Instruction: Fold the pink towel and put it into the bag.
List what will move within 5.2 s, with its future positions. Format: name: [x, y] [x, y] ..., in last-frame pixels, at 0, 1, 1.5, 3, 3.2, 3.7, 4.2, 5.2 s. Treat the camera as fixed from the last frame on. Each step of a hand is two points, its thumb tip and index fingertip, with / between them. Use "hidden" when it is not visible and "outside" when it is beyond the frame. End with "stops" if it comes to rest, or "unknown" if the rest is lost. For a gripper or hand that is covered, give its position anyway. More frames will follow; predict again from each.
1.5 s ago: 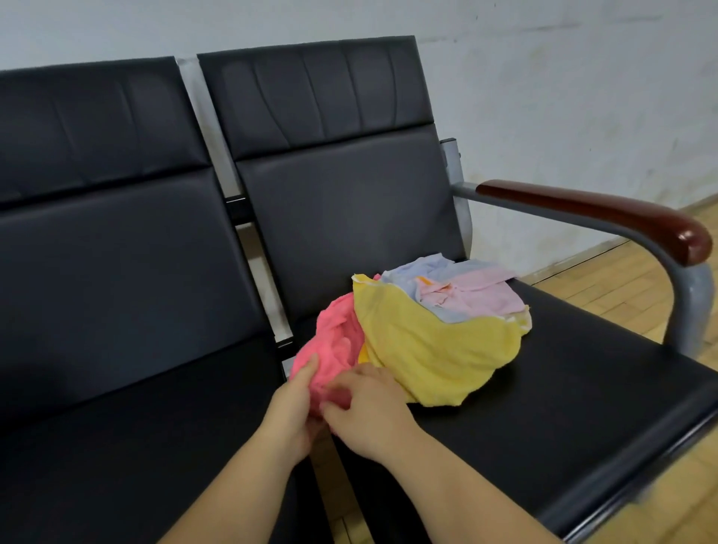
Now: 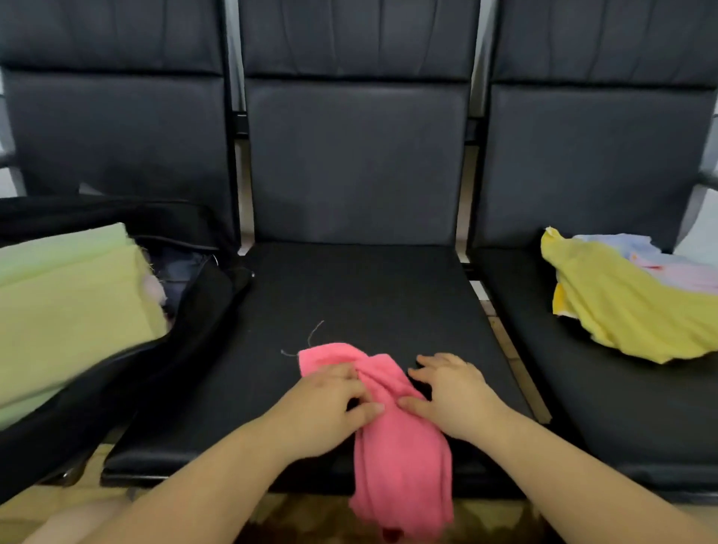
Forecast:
bright pink towel: [395, 437] [396, 464] [376, 507] [380, 409] [382, 392] [376, 350] [378, 343] [383, 401]
left hand: [382, 404]/[373, 403] [371, 439]/[342, 427] [277, 413]/[282, 412] [325, 339]/[289, 303] [326, 327]/[297, 300] [329, 283]/[307, 261] [320, 268]/[309, 278] [256, 383]/[243, 395]
right hand: [395, 397]/[403, 360] [429, 435]/[454, 439] [525, 492]/[540, 490] [434, 340]/[450, 308] [432, 325]/[442, 300] [416, 281]/[425, 264] [413, 271]/[420, 257] [497, 378]/[509, 386]

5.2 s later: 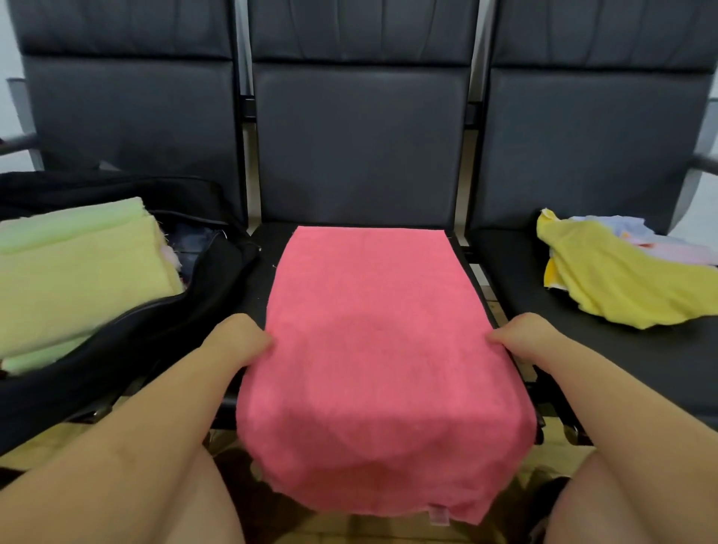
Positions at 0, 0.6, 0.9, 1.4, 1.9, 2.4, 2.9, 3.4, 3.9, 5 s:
bright pink towel: [381, 359] [381, 373] [383, 387] [372, 405] [381, 351] [395, 360] [393, 346] [388, 328] stops
left hand: [264, 341]/[253, 350] [262, 353]/[274, 344] [251, 369]/[253, 374] [169, 236]/[216, 264] [250, 247]/[255, 262] [350, 325]/[316, 275] [348, 327]/[307, 302] [322, 343]/[291, 308] [271, 382]/[234, 388] [281, 384]/[261, 394]
right hand: [489, 341]/[499, 349] [503, 382]/[482, 351] [508, 360]/[514, 361] [573, 262]/[558, 290] [511, 247]/[503, 256] [434, 311]/[462, 261] [424, 322]/[450, 293] [445, 333]/[466, 291] [504, 395]/[531, 398] [515, 385]/[524, 385]

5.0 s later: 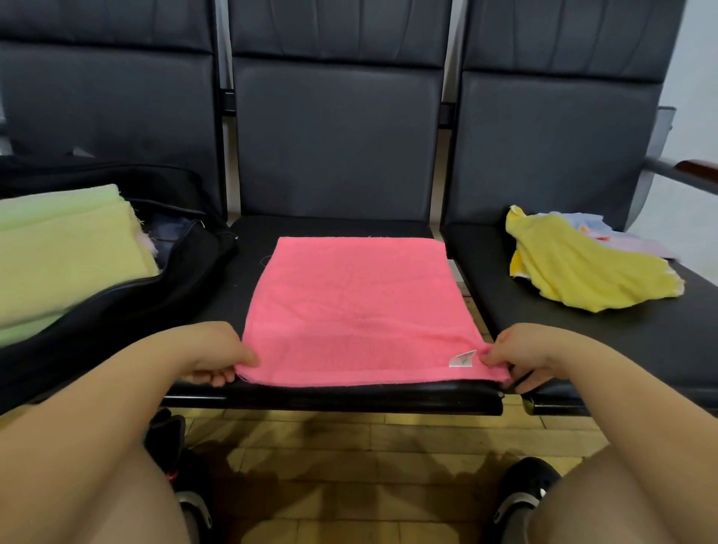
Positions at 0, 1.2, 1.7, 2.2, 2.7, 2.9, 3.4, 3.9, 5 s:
bright pink towel: [362, 312] [354, 269] [353, 329] [350, 314] [352, 356] [351, 362] [352, 362] [352, 312] [317, 304]
left hand: [256, 363]/[236, 372] [158, 95]/[172, 84] [229, 220]/[241, 218] [236, 202]/[257, 194] [195, 323]/[211, 319] [204, 421]/[225, 412] [316, 373]/[280, 329] [321, 313]/[295, 280] [240, 314]/[235, 314]
right hand: [479, 361]/[488, 362] [535, 113]/[537, 97] [454, 226]/[451, 221] [461, 213]/[462, 211] [505, 276]/[475, 312] [474, 379]/[485, 401] [392, 361]/[417, 323] [380, 299]/[402, 272] [213, 345]/[234, 343]

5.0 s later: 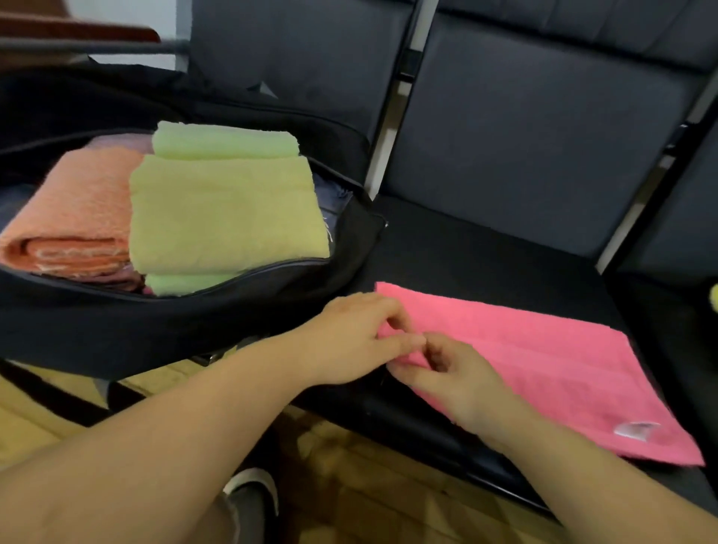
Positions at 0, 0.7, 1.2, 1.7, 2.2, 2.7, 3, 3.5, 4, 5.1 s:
bright pink towel: [538, 368] [663, 377] [598, 410] [643, 421] [635, 418] [612, 372] [582, 367] [594, 402] [648, 400] [234, 119]
left hand: [427, 341]/[413, 334] [519, 277]/[503, 264] [535, 324]/[518, 296] [512, 367]/[501, 351] [520, 418]/[505, 398] [525, 304]/[505, 322] [513, 304]/[476, 314] [551, 334]/[496, 329] [620, 301]/[544, 294] [154, 109]/[169, 107]
right hand: [383, 366]/[396, 365] outside/[603, 356] [659, 416]/[674, 423] [634, 405]/[640, 360] [612, 499]/[601, 406] [631, 376]/[639, 380] [611, 360]/[608, 354] [612, 380]/[585, 386] [531, 379]/[528, 328] [295, 109]/[303, 98]

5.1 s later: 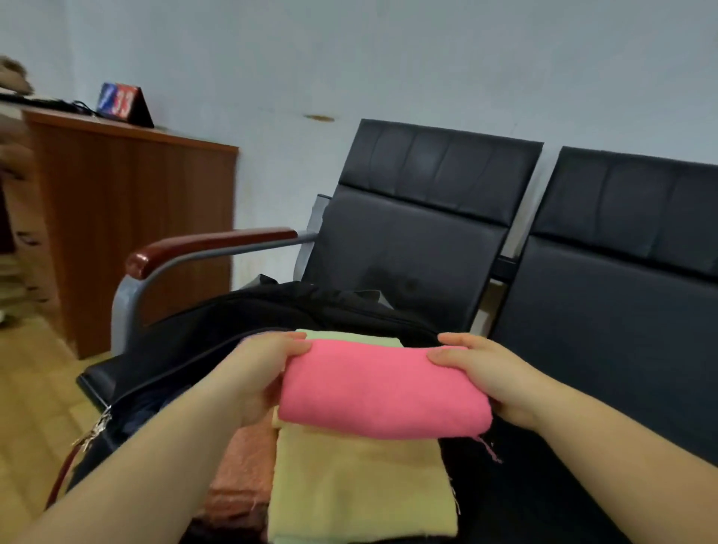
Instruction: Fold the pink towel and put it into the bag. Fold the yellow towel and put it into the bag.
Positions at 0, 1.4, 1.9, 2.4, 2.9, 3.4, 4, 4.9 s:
bright pink towel: [384, 389] [343, 326] [343, 330] [342, 316] stops
left hand: [307, 346]/[315, 337] [303, 303]/[286, 290] [336, 341]/[319, 319] [522, 416]/[498, 405] outside outside outside outside
right hand: [425, 357]/[429, 339] [384, 318]/[381, 308] [347, 340]/[358, 324] [502, 455]/[499, 409] outside outside outside outside

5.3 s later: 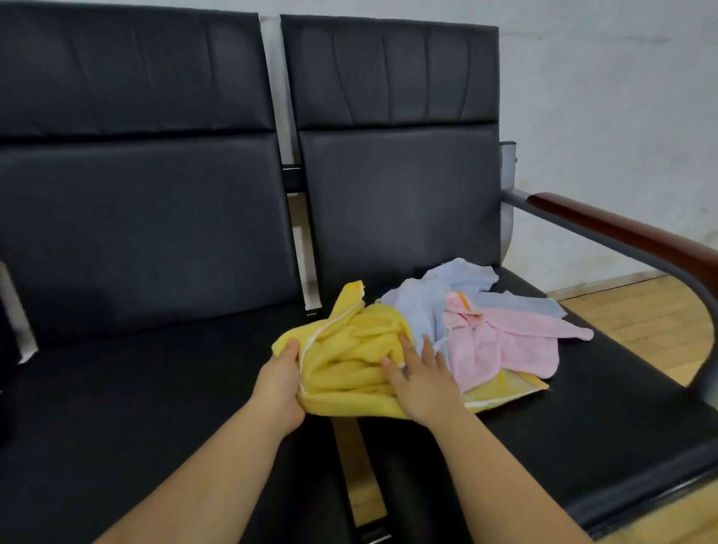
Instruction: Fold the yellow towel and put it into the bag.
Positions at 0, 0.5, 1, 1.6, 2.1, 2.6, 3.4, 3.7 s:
yellow towel with white trim: [353, 365] [332, 362] [368, 414] [332, 408] [264, 405] outside outside outside
light blue cloth: [426, 303] [425, 314] [415, 321] [424, 329] [424, 337] [428, 383] [414, 420] [414, 420]
left hand: [294, 339]/[302, 348] [245, 325]/[246, 329] [363, 381]/[334, 357] [284, 363]/[296, 376] [184, 350]/[201, 366] outside outside outside
right hand: [382, 357]/[401, 330] [407, 349]/[438, 351] [457, 314]/[450, 338] [361, 359]/[373, 338] [408, 362]/[419, 338] [350, 382]/[369, 353] [277, 536]/[301, 525] outside

